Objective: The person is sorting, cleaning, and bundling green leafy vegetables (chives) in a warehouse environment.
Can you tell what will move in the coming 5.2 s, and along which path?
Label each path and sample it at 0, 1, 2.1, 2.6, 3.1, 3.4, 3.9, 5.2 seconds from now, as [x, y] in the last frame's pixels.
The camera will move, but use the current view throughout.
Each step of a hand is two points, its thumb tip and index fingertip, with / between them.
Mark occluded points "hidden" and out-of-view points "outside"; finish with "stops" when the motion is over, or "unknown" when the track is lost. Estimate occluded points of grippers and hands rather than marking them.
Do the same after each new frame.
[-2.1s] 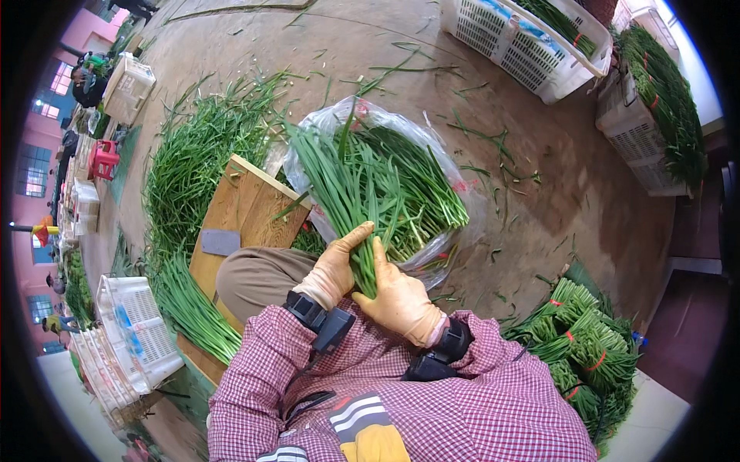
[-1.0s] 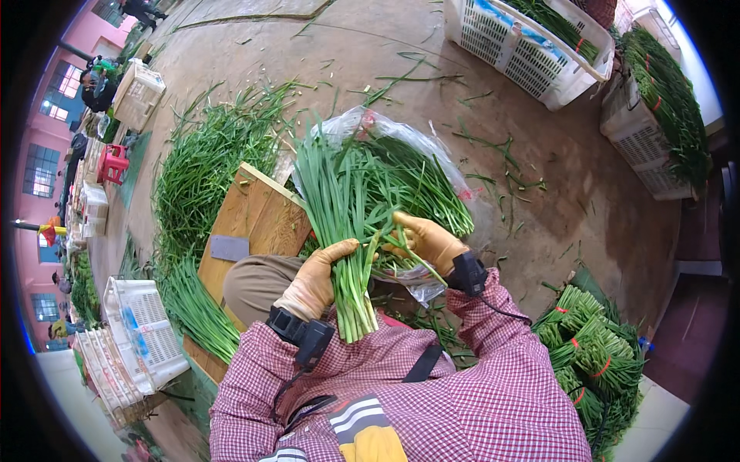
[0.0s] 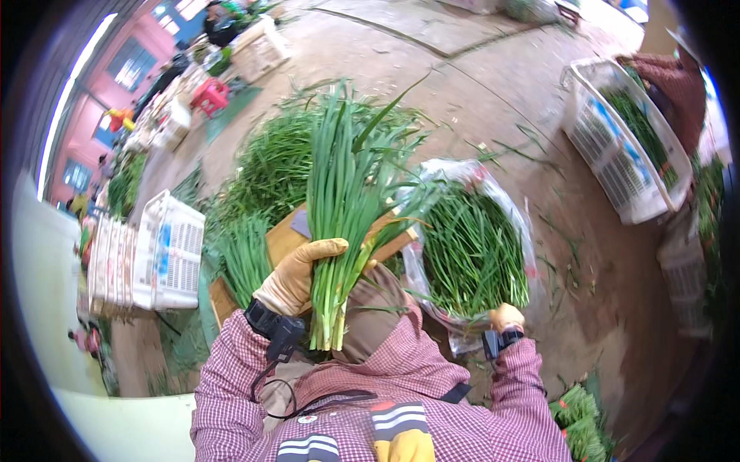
handful of green chives: [341, 214] [240, 233] [217, 286] [203, 300] [169, 351] [196, 364] [212, 363] [219, 383]
left hand: [334, 245]/[359, 246] [274, 297]/[274, 267] [228, 278]/[229, 268] [177, 281]/[183, 275] [132, 348]/[136, 344] [158, 377]/[160, 375] [174, 392]/[176, 388] [193, 414]/[193, 409]
right hand: [493, 307]/[501, 307] [223, 241]/[229, 237] [285, 298]/[263, 248] [312, 321]/[281, 293] [323, 319]/[317, 299] [274, 309]/[276, 300] [231, 346]/[232, 355] [253, 354]/[254, 345]

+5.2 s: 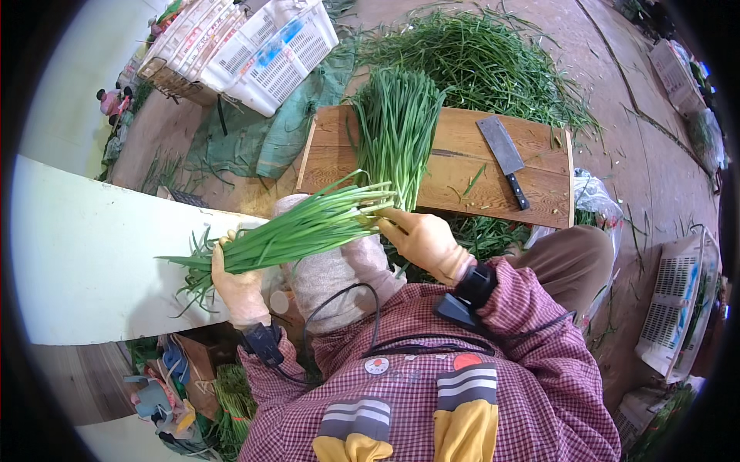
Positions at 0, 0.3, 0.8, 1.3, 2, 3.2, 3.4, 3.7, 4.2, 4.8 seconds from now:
handful of green chives: [295, 231] [293, 246] [293, 249] [292, 250] [287, 265] [288, 267] [290, 265] stops
left hand: [216, 248]/[221, 242] [219, 258]/[226, 254] [223, 263]/[230, 260] [222, 254]/[230, 253] [213, 269]/[216, 269] [208, 268]/[211, 274] [213, 264]/[217, 269] [216, 262]/[220, 268] [220, 262]/[222, 268] [218, 261]/[221, 261]
right hand: [382, 227]/[384, 215] [351, 234]/[363, 230] [380, 228]/[387, 231] [384, 197]/[384, 170] [446, 222]/[441, 215] [399, 244]/[398, 233] [366, 249]/[358, 240] [354, 248]/[353, 246] [401, 205]/[398, 210] [413, 231]/[405, 225]

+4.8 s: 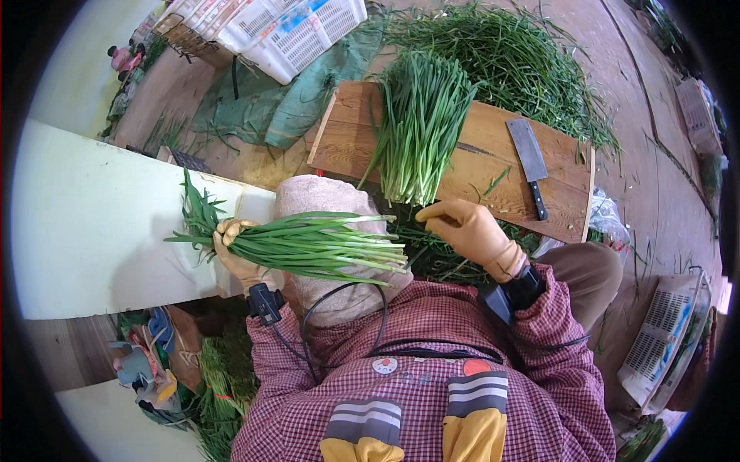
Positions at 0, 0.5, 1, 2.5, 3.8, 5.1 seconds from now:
handful of green chives: [296, 244] [289, 241] [290, 233] [292, 238] [379, 112] [411, 145]
left hand: [216, 234]/[220, 235] [215, 232]/[217, 225] [216, 235]/[221, 225] [224, 220]/[229, 224] [360, 44]/[369, 47] [411, 150]/[380, 131]
right hand: [433, 227]/[426, 220] [411, 227]/[411, 212] [383, 210]/[395, 189] [374, 238]/[379, 221] [453, 171]/[404, 182] [454, 167]/[464, 161]

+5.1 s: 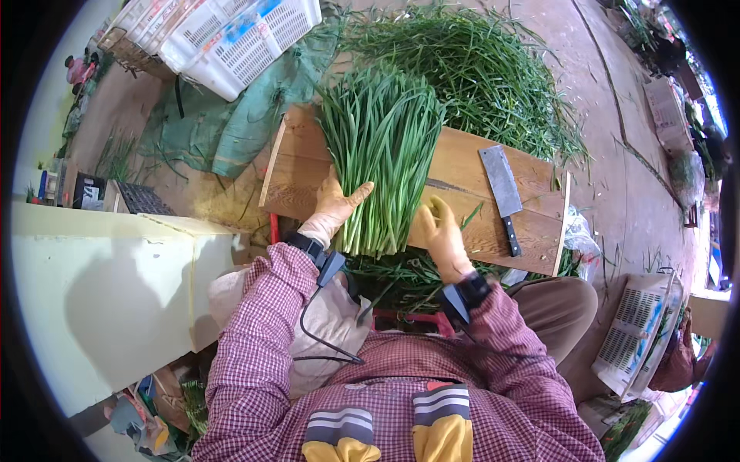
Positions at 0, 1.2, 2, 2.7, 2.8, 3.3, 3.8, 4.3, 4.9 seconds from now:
left hand: [373, 188]/[337, 163] [362, 176]/[341, 161] [371, 180]/[352, 172] [372, 182]/[351, 173] [372, 182]/[351, 173] [381, 182]/[356, 170] [378, 180]/[345, 169] stops
right hand: [423, 210]/[433, 199] [582, 275]/[579, 255] [371, 126]/[379, 116] [383, 119]/[386, 123] [383, 118]/[385, 123] [380, 205]/[381, 209] [488, 157]/[496, 121] [383, 247]/[391, 243] [363, 242]/[379, 233]

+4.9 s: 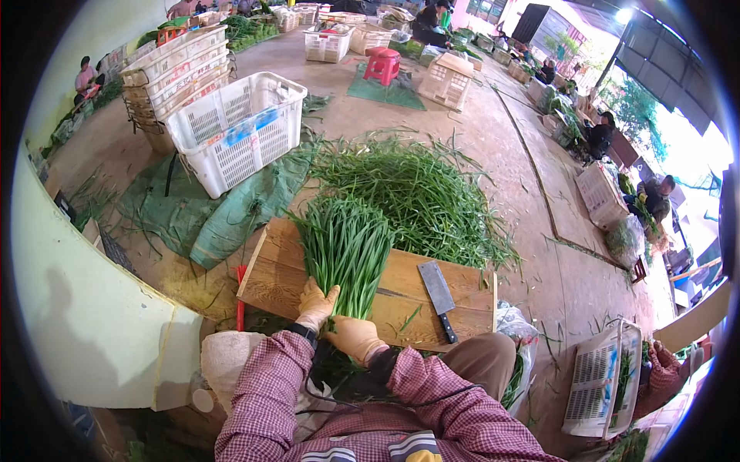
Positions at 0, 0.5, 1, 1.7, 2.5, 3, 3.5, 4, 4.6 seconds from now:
clear plastic bag of chives: [517, 330] [517, 330] [517, 330] [517, 330] [517, 330] [517, 330] [494, 381] [500, 381] [502, 384]
left hand: [339, 286]/[309, 277] [341, 286]/[312, 276] [340, 286]/[311, 276] [333, 283]/[304, 271] [286, 262]/[270, 255] [303, 283]/[288, 271] [317, 291]/[299, 280] [321, 294]/[311, 288] [325, 299]/[313, 293]
right hand: [326, 333]/[338, 328] [368, 301]/[372, 291] [333, 333]/[343, 332] [428, 300]/[425, 289] [438, 444]/[433, 445] [445, 448]/[432, 449] [454, 425]/[453, 422] [478, 427]/[466, 425] [439, 440]/[441, 441]

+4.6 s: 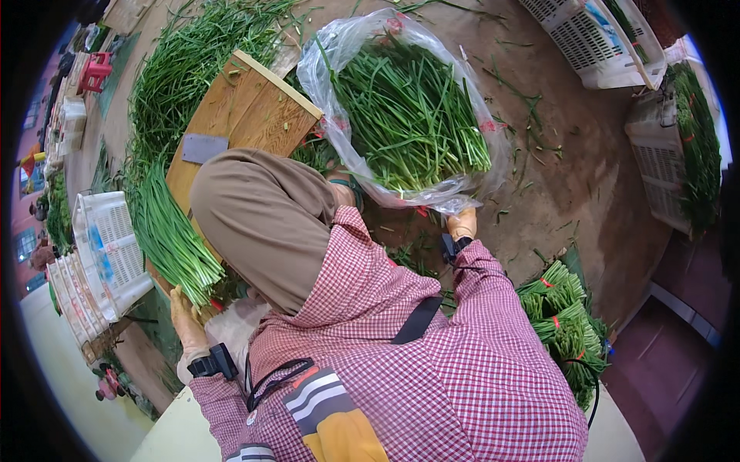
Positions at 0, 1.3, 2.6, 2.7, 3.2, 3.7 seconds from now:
red plastic tie strip: hidden [486, 259] [157, 228] [168, 243] [177, 295] [189, 252]
clear plastic bag of chives: [405, 115] [252, 106] stops
left hand: [170, 293]/[179, 284] [165, 290]/[174, 277] [200, 305]/[219, 288] [187, 301]/[208, 279] [164, 295]/[169, 275] [171, 274]/[177, 257]
right hand: [450, 207]/[455, 204] [482, 269]/[484, 271] [186, 197]/[194, 186] [188, 210]/[196, 200] [204, 292]/[203, 277] [189, 213]/[192, 219]

